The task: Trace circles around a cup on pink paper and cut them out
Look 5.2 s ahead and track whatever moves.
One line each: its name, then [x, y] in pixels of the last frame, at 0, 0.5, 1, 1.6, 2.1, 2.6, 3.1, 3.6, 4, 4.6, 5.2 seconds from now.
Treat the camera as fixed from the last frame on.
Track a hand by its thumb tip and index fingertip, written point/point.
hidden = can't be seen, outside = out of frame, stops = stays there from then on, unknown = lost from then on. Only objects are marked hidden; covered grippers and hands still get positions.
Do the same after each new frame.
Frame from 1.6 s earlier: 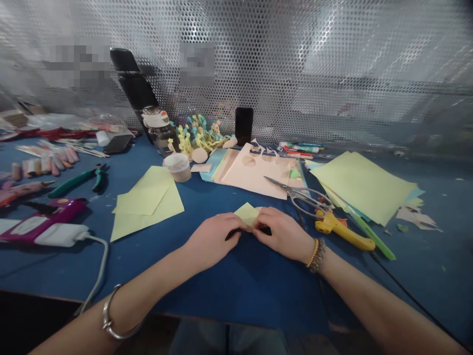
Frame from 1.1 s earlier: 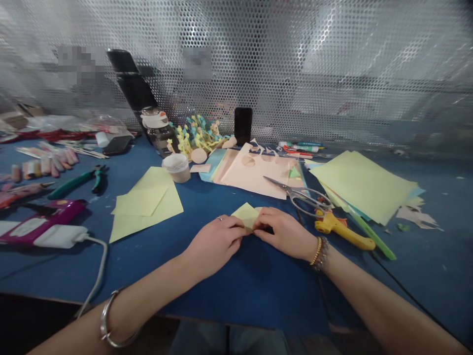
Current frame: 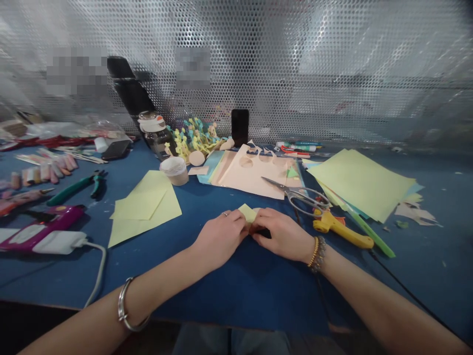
left hand: [247, 229]/[244, 232] [243, 231]/[243, 233] [245, 228]/[243, 232] [244, 232]/[244, 234] [247, 230]/[243, 232] [243, 235]/[245, 234] [238, 243]/[248, 234] stops

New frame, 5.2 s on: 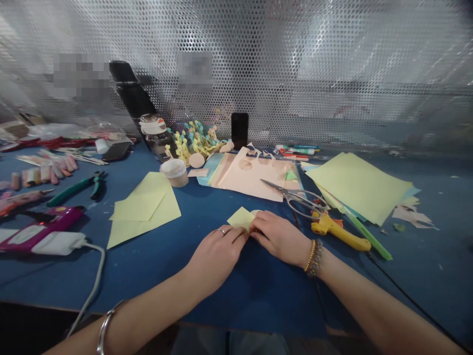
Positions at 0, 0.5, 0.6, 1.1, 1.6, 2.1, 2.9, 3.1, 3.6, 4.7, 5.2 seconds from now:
left hand: [237, 246]/[249, 235] [245, 233]/[242, 236] [244, 235]/[241, 236] [242, 235]/[242, 237] [237, 251]/[248, 238] [236, 250]/[247, 234] [243, 236]/[242, 236] [238, 237]/[241, 236] [235, 237]/[240, 235] [234, 238]/[241, 238] [238, 235]/[240, 235]

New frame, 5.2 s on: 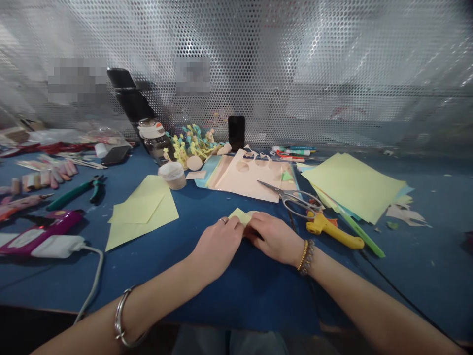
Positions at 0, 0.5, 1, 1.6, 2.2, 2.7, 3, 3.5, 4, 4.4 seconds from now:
right hand: [248, 234]/[248, 235] [249, 233]/[249, 237] [255, 219]/[249, 218] [250, 222]/[245, 220] [255, 224]/[252, 226] [249, 233]/[249, 234] stops

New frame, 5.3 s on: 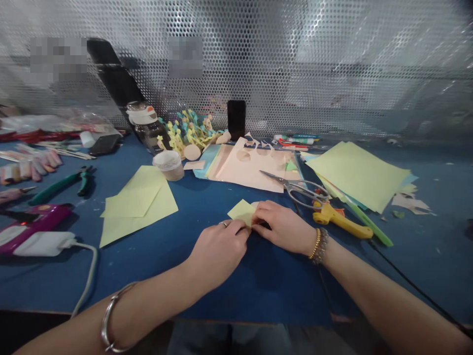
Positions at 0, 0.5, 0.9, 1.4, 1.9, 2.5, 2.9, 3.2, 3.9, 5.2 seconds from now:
left hand: [242, 239]/[249, 232] [243, 235]/[248, 231] [246, 229]/[245, 229] [246, 224]/[241, 226] [239, 237]/[246, 230] [240, 239]/[249, 229] [239, 238]/[248, 227] [239, 239]/[247, 229] [243, 227]/[240, 230] [239, 234]/[247, 227]

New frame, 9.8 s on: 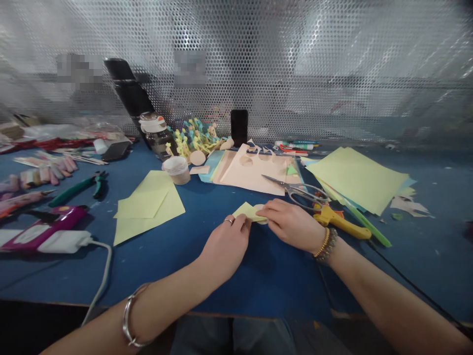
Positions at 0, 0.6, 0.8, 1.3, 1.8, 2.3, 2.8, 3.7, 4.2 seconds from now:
left hand: [241, 233]/[247, 222] [243, 233]/[248, 223] [243, 235]/[247, 227] [242, 234]/[248, 222] [244, 233]/[247, 222] [244, 233]/[251, 220] [243, 235]/[250, 220] [239, 220]/[244, 218] [241, 224]/[247, 220]

